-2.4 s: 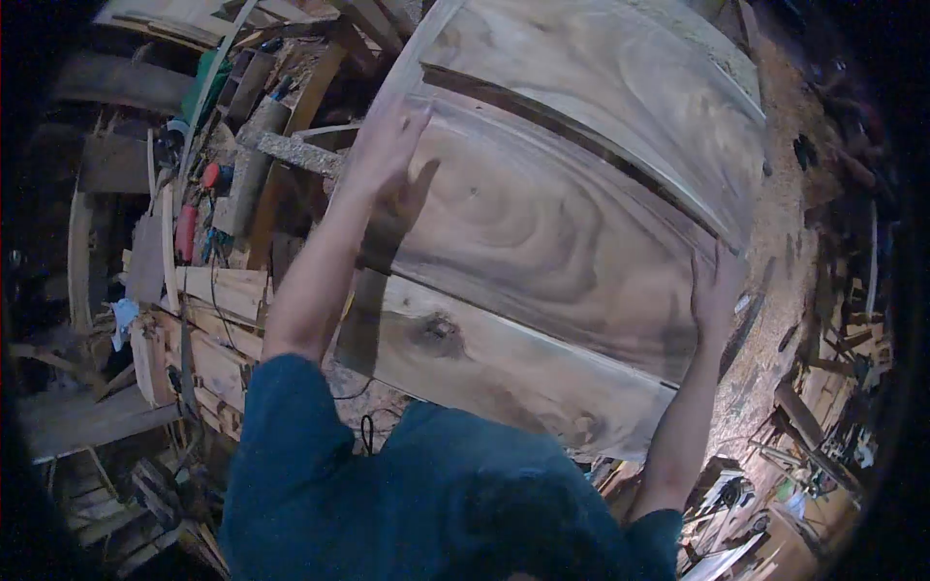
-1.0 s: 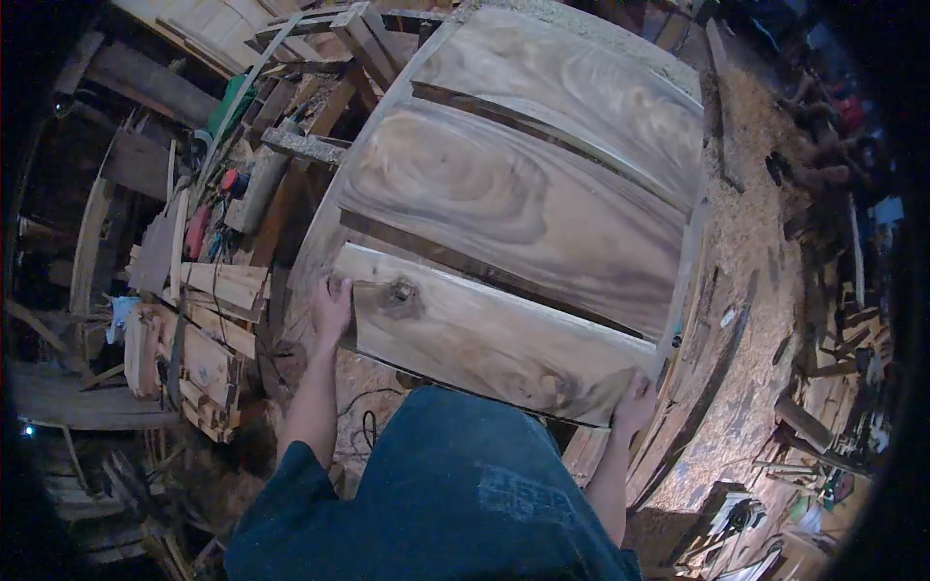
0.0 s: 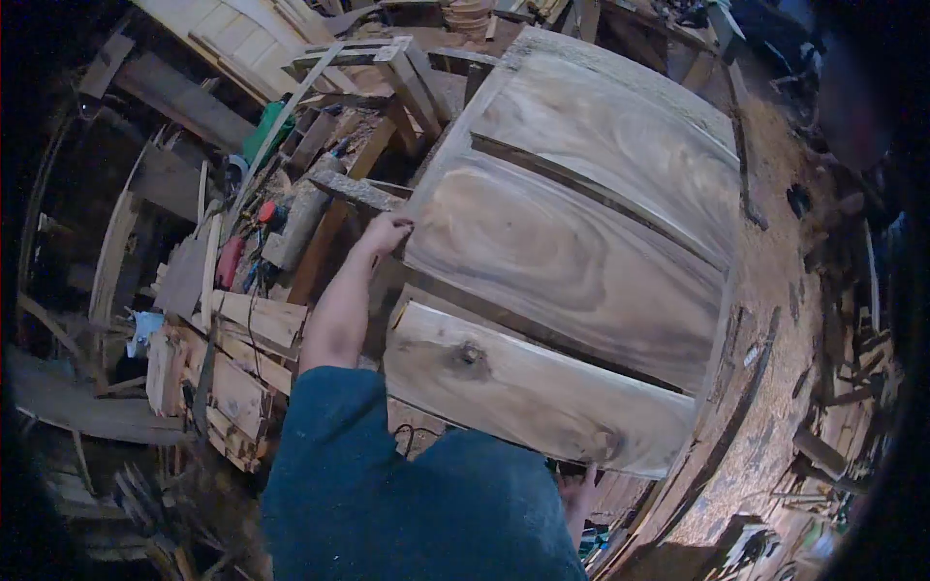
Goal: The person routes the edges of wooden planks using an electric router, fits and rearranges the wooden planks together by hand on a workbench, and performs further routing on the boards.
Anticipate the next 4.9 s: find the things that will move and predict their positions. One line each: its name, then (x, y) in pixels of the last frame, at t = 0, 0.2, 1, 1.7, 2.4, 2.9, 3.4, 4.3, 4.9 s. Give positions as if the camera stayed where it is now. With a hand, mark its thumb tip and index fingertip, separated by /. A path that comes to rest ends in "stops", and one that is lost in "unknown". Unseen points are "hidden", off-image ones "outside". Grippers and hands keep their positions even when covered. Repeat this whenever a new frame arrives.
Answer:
wide wooden plank with swirling grain: (567, 266) (563, 263) (570, 267) (589, 292) (528, 397) (452, 415) (394, 417) (535, 388) (542, 383)
narrow wooden plank with dark knot: (535, 392) (535, 393) (563, 417) (643, 475) (743, 467) (683, 374) (580, 287) (597, 272) (597, 272)
left hand: (406, 226)/(410, 218) (405, 240)/(410, 232) (431, 225)/(429, 223) (489, 191)/(484, 182) (382, 402)/(379, 401) (345, 493)/(335, 484) (345, 513)/(338, 509) (519, 477)/(525, 482) (437, 247)/(426, 246)
right hand: (594, 463)/(584, 456) (585, 453)/(571, 444) (620, 459)/(614, 446) (692, 494)/(688, 482) (763, 498)/(762, 492) (713, 406)/(717, 398) (617, 340)/(629, 308) (674, 443)/(694, 423) (644, 440)/(672, 431)

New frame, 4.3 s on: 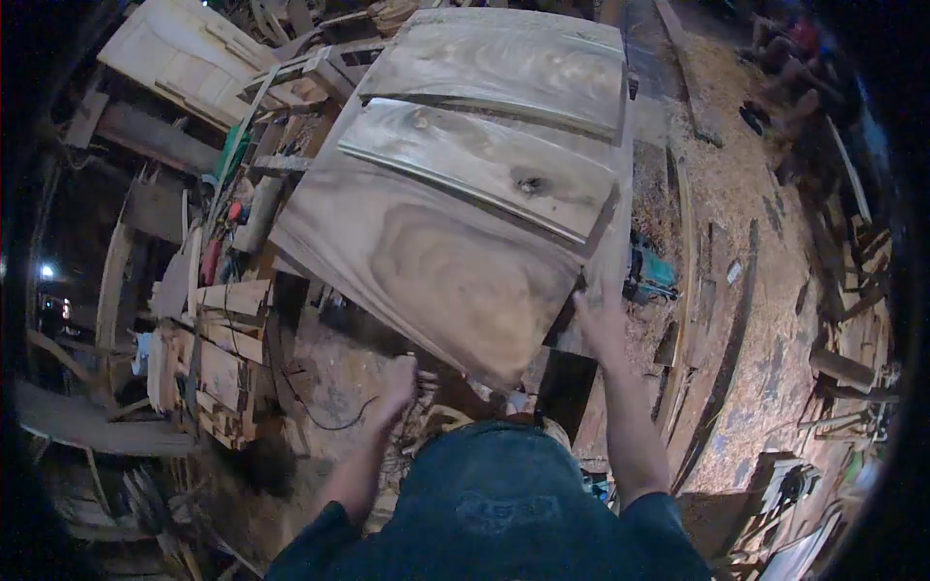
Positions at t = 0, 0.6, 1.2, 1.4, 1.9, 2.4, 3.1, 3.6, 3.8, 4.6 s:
wide wooden plank with swirling grain: (424, 273) (425, 249) (433, 237) (440, 235) (439, 255) (527, 207) (505, 209) (482, 206) (460, 226) (432, 171)
narrow wooden plank with dark knot: (477, 164) (477, 164) (477, 164) (477, 164) (477, 164) (471, 194) (504, 171) stops
left hand: (409, 354)/(422, 365) (318, 166)/(314, 170) (310, 153)/(307, 159) (313, 146)/(310, 153) (324, 146)/(315, 157) (407, 92)/(404, 89) (471, 99)/(474, 86) (501, 161)/(509, 135) (374, 138)/(359, 131) (394, 67)/(384, 67)
right hand: (578, 294)/(603, 271) (539, 295)/(576, 285) (550, 266)/(589, 251) (550, 262)/(592, 250) (551, 266)/(588, 256) (550, 266)/(585, 258) (550, 267)/(586, 257) (566, 240)/(594, 229) (564, 246)/(592, 236) (584, 333)/(608, 336)

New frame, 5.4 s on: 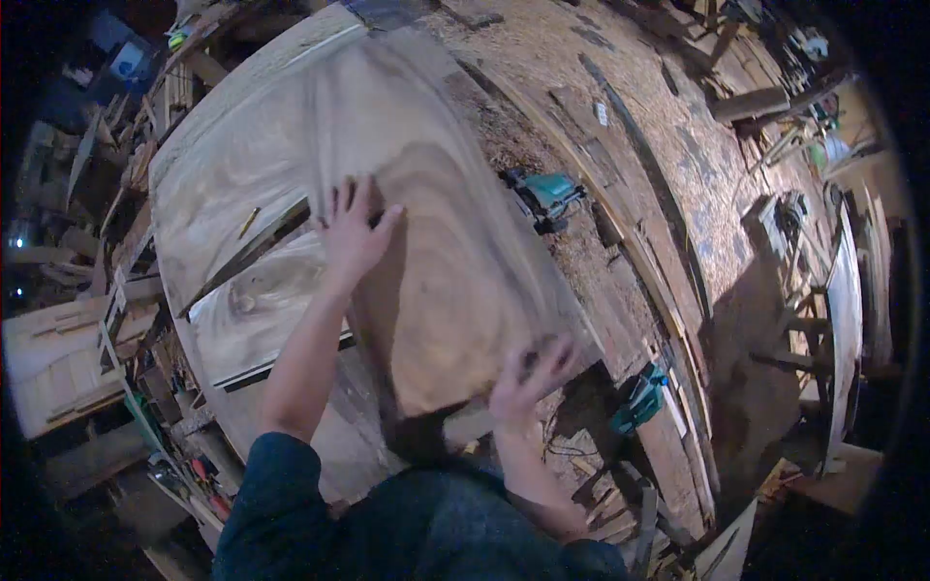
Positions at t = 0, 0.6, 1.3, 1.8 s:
wide wooden plank with swirling grain: (424, 240) (419, 176) (422, 136) (410, 147)
left hand: (399, 210)/(365, 176) (431, 215)/(396, 190) (469, 180)/(418, 164) (467, 187)/(413, 163)
right hand: (520, 355)/(568, 338) (616, 266)/(612, 266) (559, 212)/(554, 217) (567, 208)/(559, 210)

